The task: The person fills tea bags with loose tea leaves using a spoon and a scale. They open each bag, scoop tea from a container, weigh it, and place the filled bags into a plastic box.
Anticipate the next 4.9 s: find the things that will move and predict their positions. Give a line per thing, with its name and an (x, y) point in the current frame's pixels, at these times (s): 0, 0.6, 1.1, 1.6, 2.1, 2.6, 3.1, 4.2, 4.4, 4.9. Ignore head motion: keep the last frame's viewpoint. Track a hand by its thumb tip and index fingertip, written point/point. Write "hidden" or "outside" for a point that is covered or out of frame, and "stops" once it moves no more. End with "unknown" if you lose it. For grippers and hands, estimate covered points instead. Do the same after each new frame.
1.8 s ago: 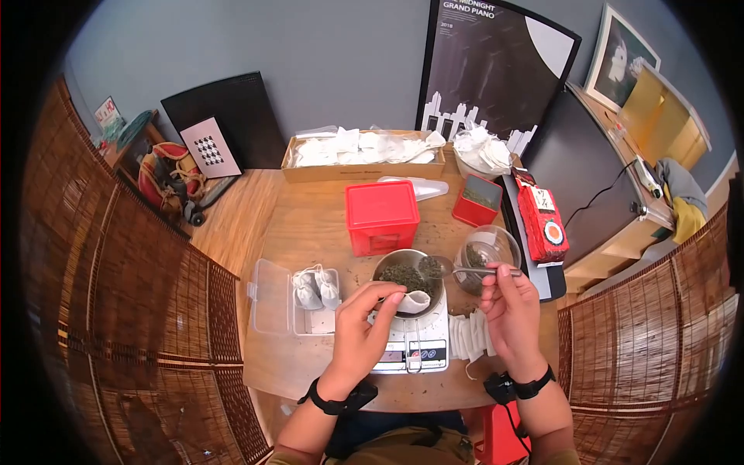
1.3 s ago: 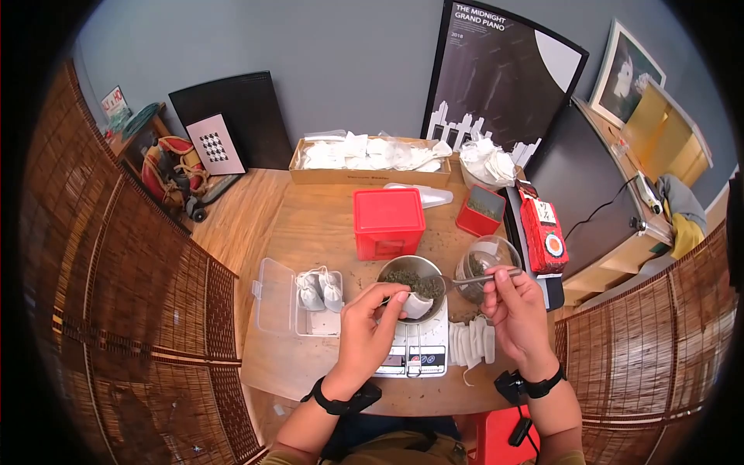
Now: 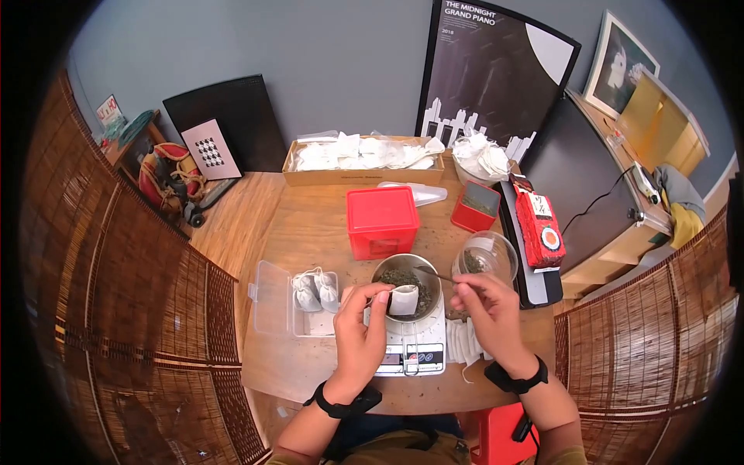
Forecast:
metal spoon: (446, 279) (447, 289) (466, 271) (462, 272) (459, 279) (448, 284) (445, 287) (458, 255) (455, 255) (444, 275)
left hand: (382, 295)/(390, 289) (393, 299)/(396, 295) (397, 299)/(399, 291) (396, 295)/(398, 289) (394, 297)/(397, 290) (390, 302)/(393, 297) (388, 302)/(392, 297) (395, 295)/(399, 287) (395, 294)/(399, 287) (392, 301)/(395, 294)
right hand: (463, 287)/(456, 280) (468, 283)/(456, 283) (500, 265)/(487, 265) (492, 263)/(480, 264) (485, 281)/(474, 275) (464, 293)/(460, 283) (462, 284)/(453, 284) (480, 236)/(472, 242) (472, 242)/(463, 247) (458, 283)/(450, 272)

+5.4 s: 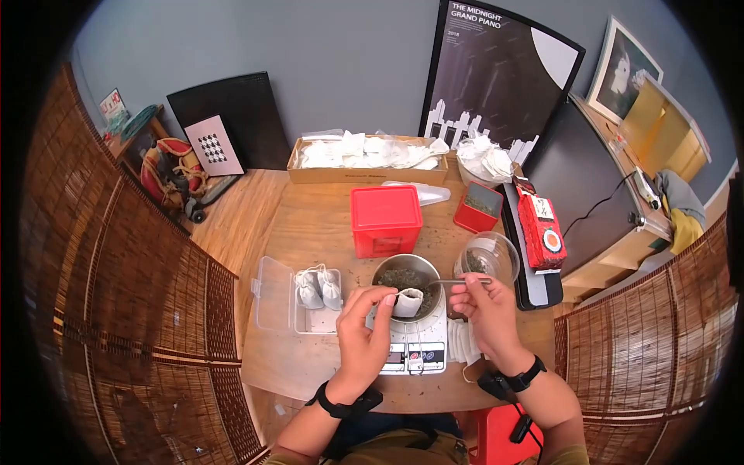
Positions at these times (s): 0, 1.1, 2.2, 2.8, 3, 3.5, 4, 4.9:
metal spoon: (448, 281) (461, 268) (443, 288) (462, 279) (473, 271) (461, 274) (442, 278) (467, 277)
right hand: (471, 276)/(461, 277) (479, 255)/(475, 259) (457, 286)/(450, 284) (493, 270)/(481, 272) (506, 259)/(494, 261) (480, 266)/(475, 269) (460, 287)/(457, 277) (500, 267)/(487, 269)

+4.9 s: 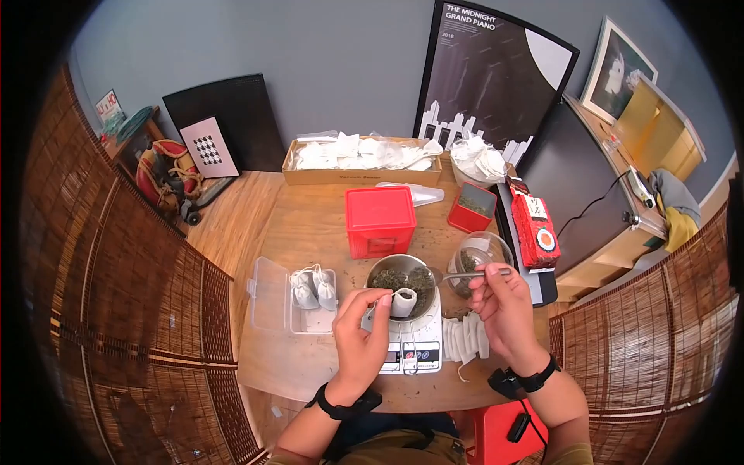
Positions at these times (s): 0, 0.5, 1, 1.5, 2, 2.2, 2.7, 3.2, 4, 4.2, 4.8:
metal spoon: (460, 276) (457, 274) (455, 288) (431, 301) (422, 301) stops
white drawstring tea bag: (403, 303) (403, 304) (404, 303) (409, 301) (409, 306) (417, 322) (380, 331) (322, 319) (306, 320) (302, 309) (302, 309)
white drawstring tea bag: (484, 341) (484, 341) (484, 341) (484, 341) (484, 341) (484, 341) (484, 341) (484, 341) (484, 341) (484, 341) (484, 359)
left hand: (386, 299)/(388, 293) (389, 297)/(390, 291) (389, 298)/(390, 292) (395, 294)/(402, 290) (395, 301)/(402, 294) (389, 309)/(396, 301) (367, 353)/(366, 341) (310, 346)/(298, 330) (337, 359)/(312, 333) (339, 355)/(304, 330) (428, 405)/(424, 385)
right hand: (494, 266)/(480, 268) (481, 268)/(470, 267) (477, 294)/(468, 283) (443, 311)/(436, 299) (437, 327)/(440, 304) (417, 345)/(426, 311) (379, 354)/(382, 322) (306, 318)/(307, 304) (309, 333)/(306, 321) (388, 385)/(390, 373) (487, 374)/(491, 370)

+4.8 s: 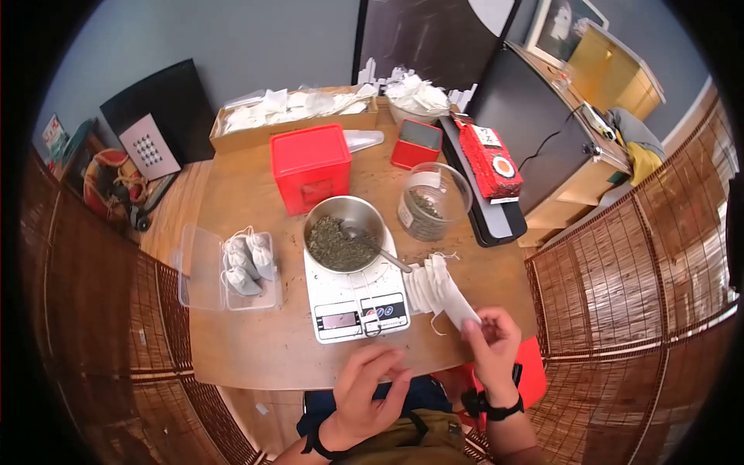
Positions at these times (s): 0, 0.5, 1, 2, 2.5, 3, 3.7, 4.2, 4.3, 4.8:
metal spoon: (379, 250) (379, 250) (379, 250) (379, 250) (379, 250) (389, 235) (377, 257) (373, 254) (385, 246) (395, 224)
white drawstring tea bag: (458, 305) (401, 371) (407, 371) (387, 306) (323, 285) (317, 271) (284, 258) (289, 266) (293, 267) (323, 246)
left hand: (403, 370)/(392, 344) (370, 381)/(373, 343) (384, 384)/(385, 365) (377, 337)/(370, 330) (294, 298)/(288, 284) (289, 287)/(290, 268) (259, 273)/(253, 257) (265, 285)/(258, 276) (266, 282)/(261, 274) (302, 245)/(292, 238)
right hand: (465, 323)/(469, 316) (419, 361)/(414, 354) (432, 378)/(450, 361) (400, 337)/(410, 327) (393, 283)/(405, 238) (431, 246)/(426, 238) (402, 253)/(394, 246) (385, 255)/(376, 242) (393, 250)/(384, 237) (410, 239)/(405, 225)

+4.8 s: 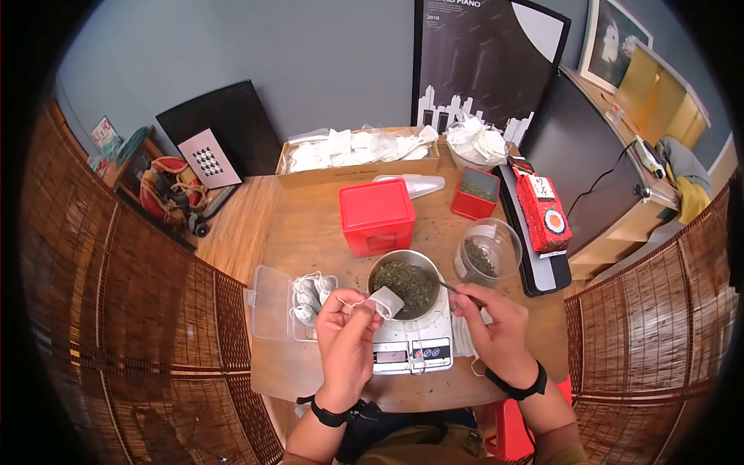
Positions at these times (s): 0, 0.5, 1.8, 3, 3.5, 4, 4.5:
metal spoon: (449, 287) (446, 279) (421, 299) (451, 280) (449, 280) (453, 279) (459, 275)
white drawstring tea bag: (385, 303) (395, 305) (403, 302) (396, 297) (397, 300) stops
left hand: (367, 303)/(359, 296) (380, 300)/(373, 293) (396, 328)/(397, 301) (384, 304)/(385, 298) (383, 307)/(381, 299) (389, 304)/(389, 298) (388, 299)/(390, 292)
right hand: (460, 302)/(458, 289) (461, 275)/(454, 275) (419, 313)/(416, 302) (486, 285)/(510, 268) (473, 275)/(461, 273) (482, 276)/(467, 273) (495, 267)/(478, 267)

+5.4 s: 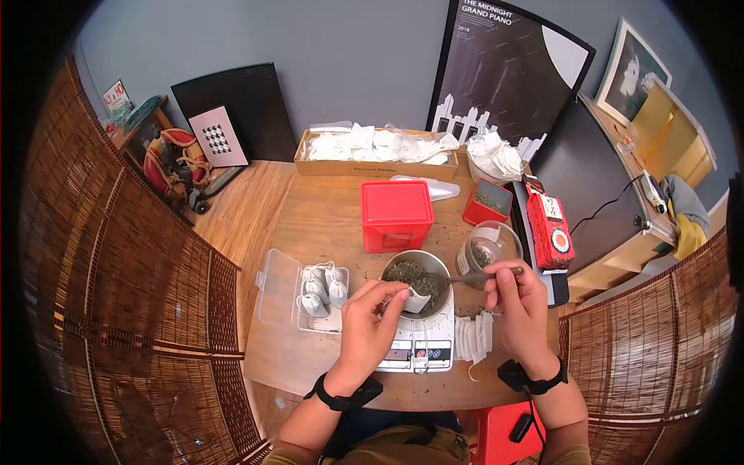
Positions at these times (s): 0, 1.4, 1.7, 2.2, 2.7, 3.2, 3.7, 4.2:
metal spoon: (471, 277) (471, 277) (476, 277) (466, 295) (458, 282) (464, 282) (472, 279) (466, 288)
right hand: (501, 270)/(486, 270) (509, 272)/(494, 272) (513, 268)/(497, 269) (490, 302)/(478, 294) (478, 282)/(465, 279) (497, 276)/(484, 276) (506, 267)/(492, 268) (491, 291)/(481, 285)

